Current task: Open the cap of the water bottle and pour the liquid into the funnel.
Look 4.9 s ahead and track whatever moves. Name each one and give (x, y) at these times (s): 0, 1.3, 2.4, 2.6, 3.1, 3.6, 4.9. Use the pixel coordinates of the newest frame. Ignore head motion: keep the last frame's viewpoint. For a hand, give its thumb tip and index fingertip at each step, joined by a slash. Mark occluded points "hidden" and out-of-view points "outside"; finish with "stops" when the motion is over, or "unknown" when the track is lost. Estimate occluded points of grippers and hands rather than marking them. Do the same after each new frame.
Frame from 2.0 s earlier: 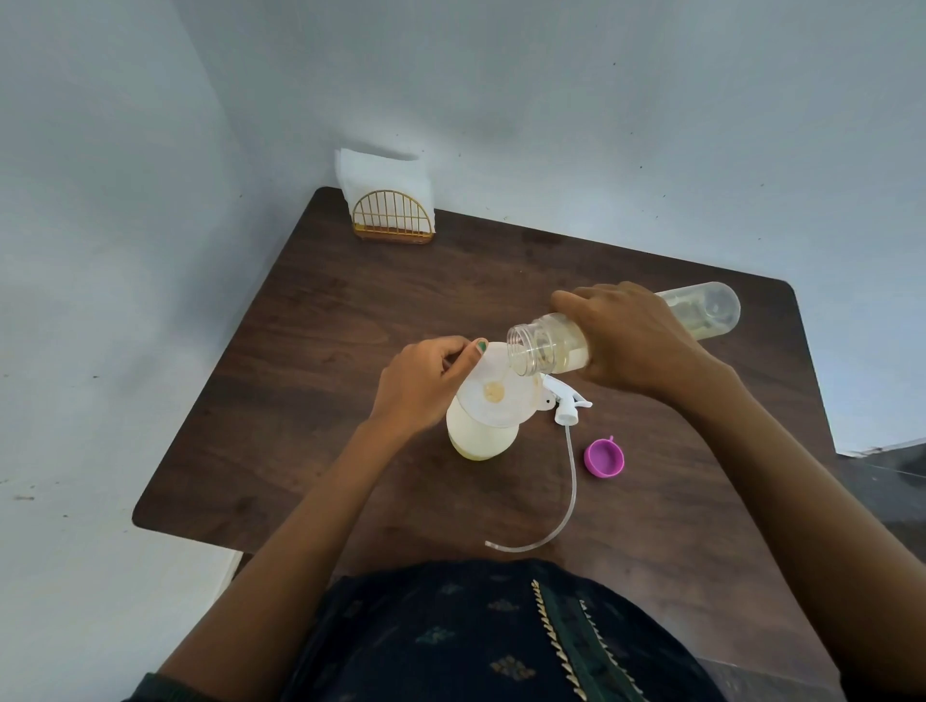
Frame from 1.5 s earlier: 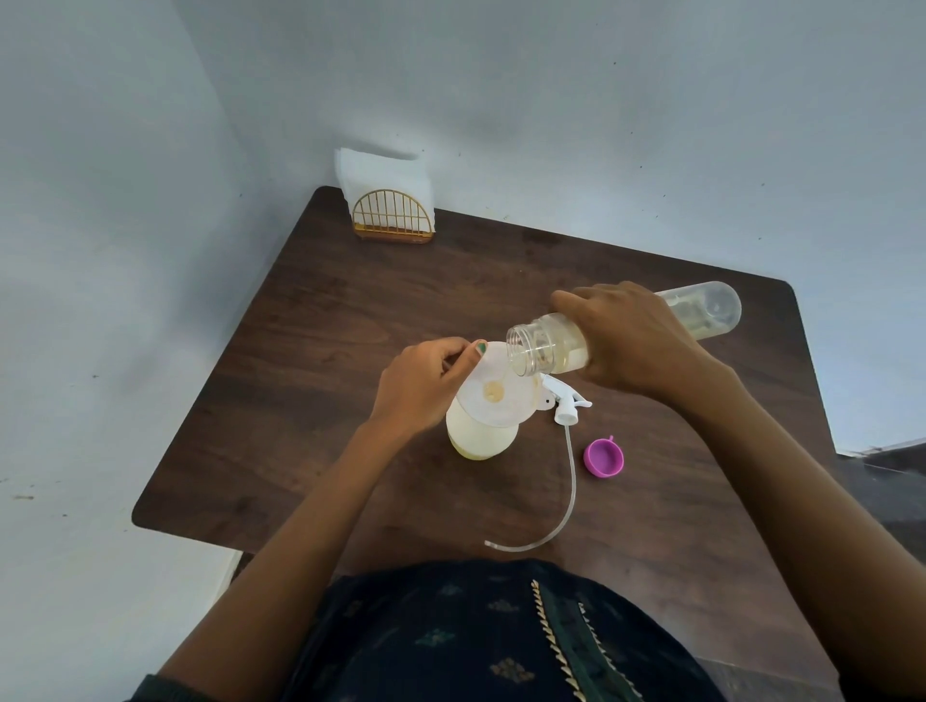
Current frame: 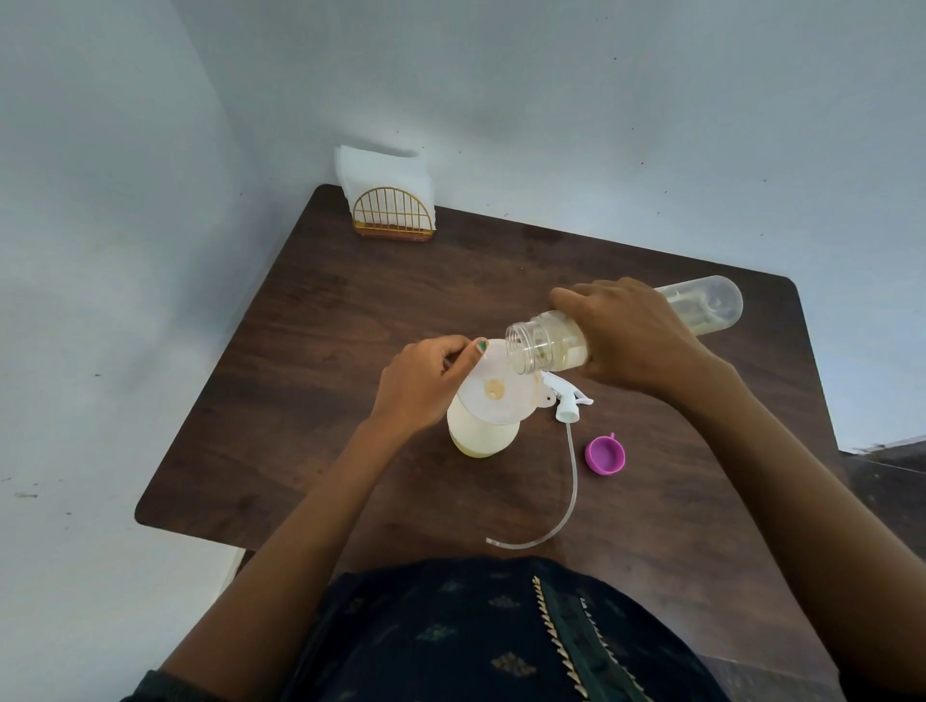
clear plastic water bottle: (625, 324) (625, 323) (627, 321) (626, 321) (628, 321) (623, 326) (611, 195)
left hand: (480, 340)/(480, 356) (477, 339)/(480, 351) (477, 339)/(480, 354) (477, 339)/(481, 352) (478, 337)/(480, 357) (478, 339)/(481, 356) (631, 262)/(616, 201)
right hand: (559, 355)/(555, 316) (560, 351)/(557, 313) (561, 353)/(560, 315) (558, 354)/(555, 313) (560, 350)/(558, 312) (562, 355)/(563, 323) (553, 172)/(588, 108)

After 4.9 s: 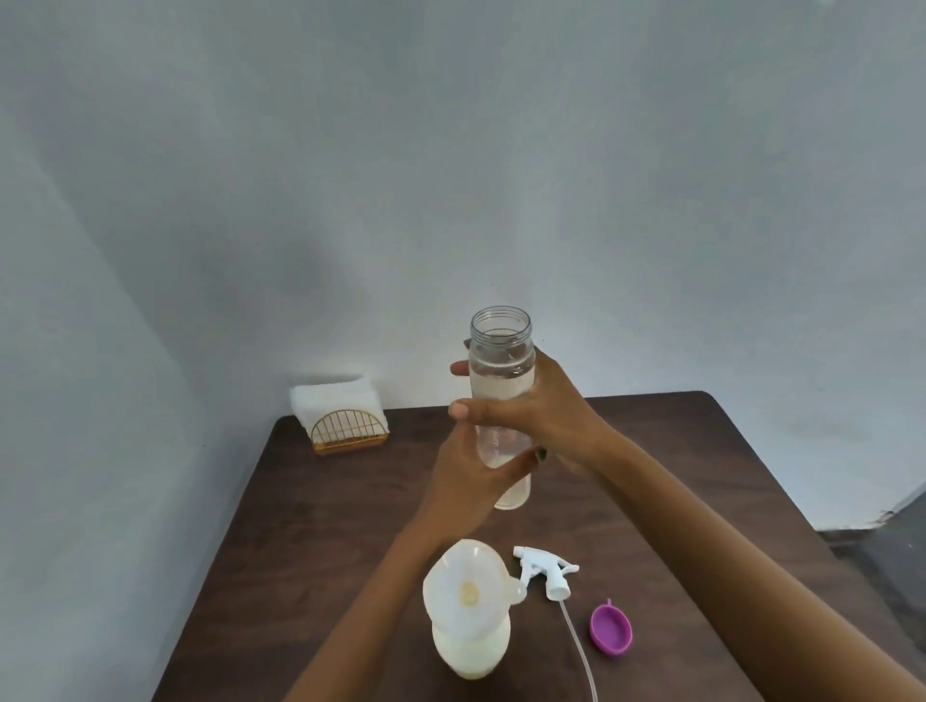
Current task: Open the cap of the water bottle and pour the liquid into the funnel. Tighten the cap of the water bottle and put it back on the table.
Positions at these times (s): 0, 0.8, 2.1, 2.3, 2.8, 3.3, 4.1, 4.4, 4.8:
clear plastic water bottle: (502, 408) (485, 413) (476, 363) (479, 369) (481, 377) (482, 389) (480, 393) (477, 396) (476, 403)
purple bottle cap: (611, 628) (611, 634) (480, 238) (475, 257) (480, 273) (485, 290) (480, 297) (475, 302) (476, 314)
left hand: (541, 448)/(512, 405) (531, 458)/(500, 426) (524, 385)/(485, 346) (524, 387)/(484, 350) (521, 397)/(483, 360) (519, 409)/(485, 374) (519, 413)/(482, 376) (514, 417)/(481, 379) (513, 423)/(479, 385)
right hand: (446, 415)/(464, 356) (588, 664)/(601, 587) (462, 275)/(490, 232) (456, 292)/(455, 232) (466, 301)/(434, 244) (463, 240)/(468, 269) (454, 295)/(449, 289) (469, 286)/(434, 284) (465, 253)/(481, 280)

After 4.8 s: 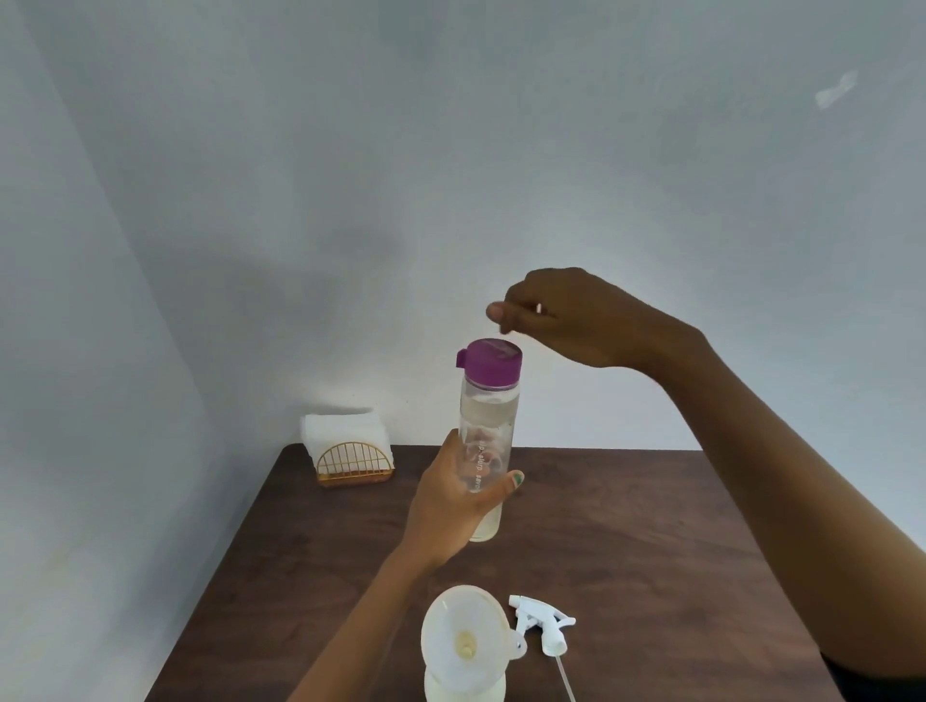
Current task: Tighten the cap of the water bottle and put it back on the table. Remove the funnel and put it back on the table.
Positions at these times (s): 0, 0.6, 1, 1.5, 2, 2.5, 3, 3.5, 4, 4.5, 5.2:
clear plastic water bottle: (486, 447) (484, 445) (485, 452) (484, 454) (479, 461) (450, 433) (430, 425) stops
purple bottle cap: (492, 362) (490, 365) (493, 372) (489, 373) (483, 388) (448, 395) (427, 390) stops
left hand: (521, 470)/(489, 430) (518, 471)/(490, 434) (520, 478)/(491, 443) (522, 480)/(489, 443) (516, 492)/(471, 433) (473, 456)/(439, 422) (452, 438)/(418, 416) (445, 442)/(409, 416) (422, 456)/(416, 430) (423, 616)/(436, 592) (450, 690)/(433, 654)
right hand: (488, 307)/(500, 332) (490, 358)/(459, 349) (490, 336)/(486, 343) (479, 405)/(462, 354) (464, 418)/(463, 370) (434, 414)/(447, 379) (419, 407)/(431, 381) (421, 413)/(437, 378) (454, 403)/(453, 385) (467, 579)/(461, 548) (488, 618)/(474, 599)

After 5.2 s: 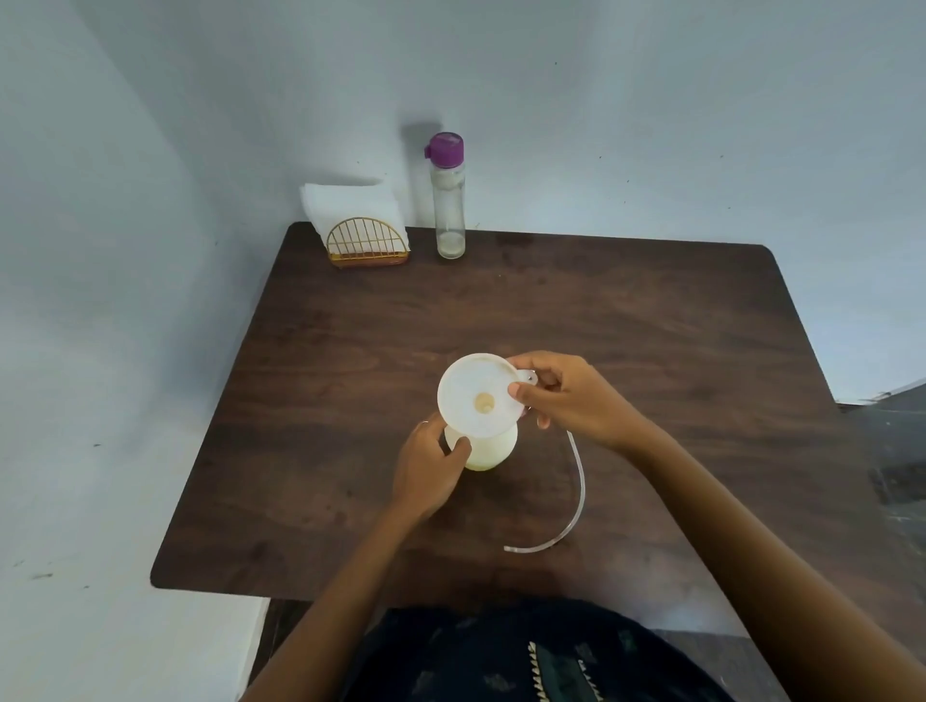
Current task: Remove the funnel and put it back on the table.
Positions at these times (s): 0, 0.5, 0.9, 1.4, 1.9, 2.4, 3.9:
white plastic funnel: (482, 395) (487, 388) (477, 394) (484, 388) (490, 382) (511, 290) (521, 242)
left hand: (468, 435)/(453, 410) (468, 437)/(458, 406) (466, 434)/(451, 408) (464, 434)/(455, 405) (464, 430)/(453, 401) (447, 267)/(477, 262) (499, 231)/(481, 234)
right hand: (510, 381)/(496, 366) (519, 380)/(509, 373) (522, 376)/(511, 372) (518, 379)/(511, 371) (524, 368)/(516, 359) (547, 275)/(541, 266) (532, 268)/(550, 221)

